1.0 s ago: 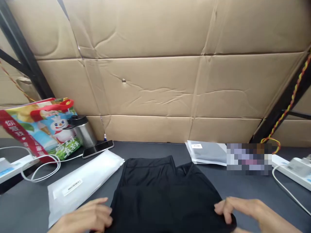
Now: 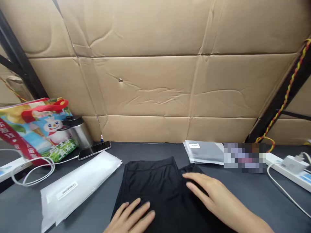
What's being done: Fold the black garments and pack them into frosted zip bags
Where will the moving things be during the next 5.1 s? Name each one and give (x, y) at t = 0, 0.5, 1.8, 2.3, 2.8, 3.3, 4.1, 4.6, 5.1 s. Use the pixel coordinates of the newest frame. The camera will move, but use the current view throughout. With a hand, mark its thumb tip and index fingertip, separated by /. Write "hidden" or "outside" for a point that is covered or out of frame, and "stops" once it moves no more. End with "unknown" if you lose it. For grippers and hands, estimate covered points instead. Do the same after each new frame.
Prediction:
black garment: (165, 199) (164, 207) stops
frosted zip bag: (206, 151) (209, 151) (166, 155) (156, 157) (155, 161) (160, 152) (157, 157) (155, 161) (136, 153)
black garment: hidden hidden hidden hidden hidden (157, 160) (157, 175) (164, 186) (164, 187)
right hand: (190, 193)/(182, 178) (194, 164)/(189, 152) (152, 162)/(150, 165) (184, 155)/(181, 157) (179, 163)/(176, 166) (163, 168)/(157, 165) (167, 177)/(161, 178) (173, 202)/(164, 183) (172, 205)/(162, 186)

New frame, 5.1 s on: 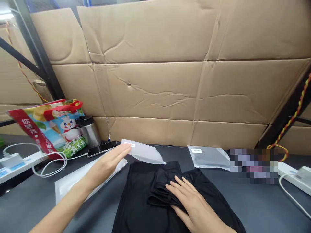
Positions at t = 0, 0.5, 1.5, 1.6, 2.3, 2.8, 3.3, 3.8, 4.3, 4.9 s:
frosted zip bag: (142, 152) (127, 158) (91, 173) stops
black garment: (168, 188) (167, 189) (144, 179) (145, 178) (157, 176) (162, 174) (167, 176) (169, 178) (171, 203) (170, 195)
right hand: (175, 207)/(166, 187) (174, 207)/(166, 185) (138, 199)/(140, 169) (143, 197)/(138, 173) (183, 170)/(179, 159) (195, 166)/(193, 167) (194, 160)/(192, 156) (209, 167)/(205, 168) (205, 190)/(196, 182) (186, 215)/(181, 184)

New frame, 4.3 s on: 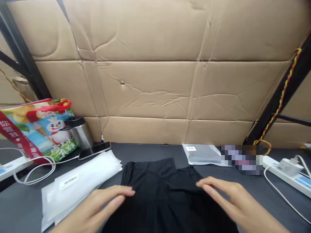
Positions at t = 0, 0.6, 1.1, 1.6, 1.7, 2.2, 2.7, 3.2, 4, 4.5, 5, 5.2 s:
black garment: (165, 202) (165, 194) (169, 195) stops
frosted zip bag: (204, 155) (204, 155) (204, 152) (167, 150) (168, 152) (168, 152) (160, 152) (159, 152) (160, 157) (156, 156) (87, 174) (86, 175)
black garment: hidden hidden hidden hidden hidden hidden hidden hidden (160, 172) (171, 181) (173, 180) (172, 178)
left hand: (125, 204)/(138, 189) (144, 230)/(153, 192) (151, 223)/(158, 193) (147, 159)/(149, 155) (147, 156)/(149, 157) (150, 159)/(152, 163) (144, 160)/(146, 163) (147, 161)/(150, 162) (155, 181)/(157, 157) (137, 165)/(158, 156) (73, 196)/(88, 178) (80, 204)/(88, 176)
right hand: (199, 186)/(190, 180) (181, 213)/(176, 182) (201, 155)/(194, 152) (161, 154)/(155, 155) (161, 155)/(155, 155) (163, 159)/(160, 161) (182, 154)/(178, 155) (171, 156)/(168, 157) (169, 173)/(160, 168) (181, 196)/(168, 177) (183, 196)/(168, 177) (183, 188)/(169, 172)

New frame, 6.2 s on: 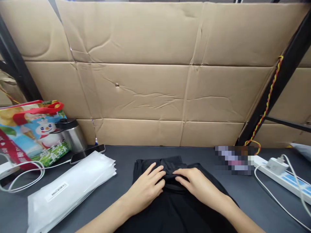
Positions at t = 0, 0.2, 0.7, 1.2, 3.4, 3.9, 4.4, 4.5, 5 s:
black garment: (168, 173) (169, 173) (163, 175) (159, 171) (182, 206) (181, 204) (178, 200) (177, 201) (169, 201)
left hand: (162, 188)/(165, 187) (156, 174)/(160, 176) (134, 159)/(143, 157) (138, 183)/(150, 178) unknown
right hand: (178, 178)/(171, 174) (179, 161)/(174, 162) (186, 161)/(183, 158) (180, 164)/(176, 162) (246, 225)/(241, 225) (196, 186)/(188, 172) (185, 181)/(182, 166) (177, 173)/(174, 160) (174, 163)/(175, 156)

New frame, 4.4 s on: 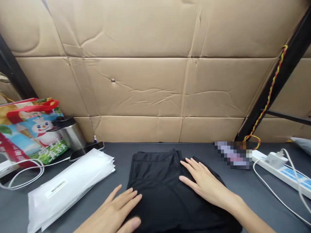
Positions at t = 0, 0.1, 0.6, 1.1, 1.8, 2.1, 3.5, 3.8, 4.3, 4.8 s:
black garment: (175, 194) (174, 196) (167, 195) (174, 196) (170, 189) (171, 187) (171, 183) stops
left hand: (137, 221)/(148, 192) (144, 207)/(153, 184) (145, 167)/(146, 155) (149, 206)/(158, 181) (141, 205)/(150, 183) (131, 155)/(136, 149) (130, 159)/(134, 152) (131, 159)/(133, 152) unknown
right hand: (182, 176)/(179, 161) (174, 169)/(172, 156) (172, 159)/(173, 152) (188, 177)/(183, 162) (189, 180)/(186, 166) (200, 151)/(196, 148) (199, 156)/(198, 150) stops

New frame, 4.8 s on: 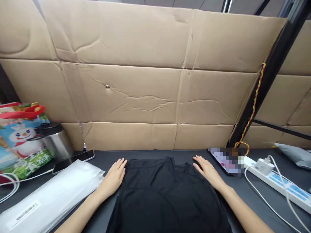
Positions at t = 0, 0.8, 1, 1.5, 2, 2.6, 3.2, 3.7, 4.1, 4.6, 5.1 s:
black garment: (166, 196) (166, 196) (166, 196) (166, 200) (162, 198) (161, 175) (159, 177) (165, 177) (160, 176) (164, 173) (145, 177)
right hand: (194, 165)/(193, 158) (194, 165)/(193, 159) (195, 163)/(193, 156) outside/(179, 228) (201, 214)/(196, 211) (183, 156)/(184, 159) (182, 173)/(179, 162) (196, 166)/(192, 159) (195, 167)/(191, 161) (198, 165)/(191, 153) (153, 179)/(146, 165)

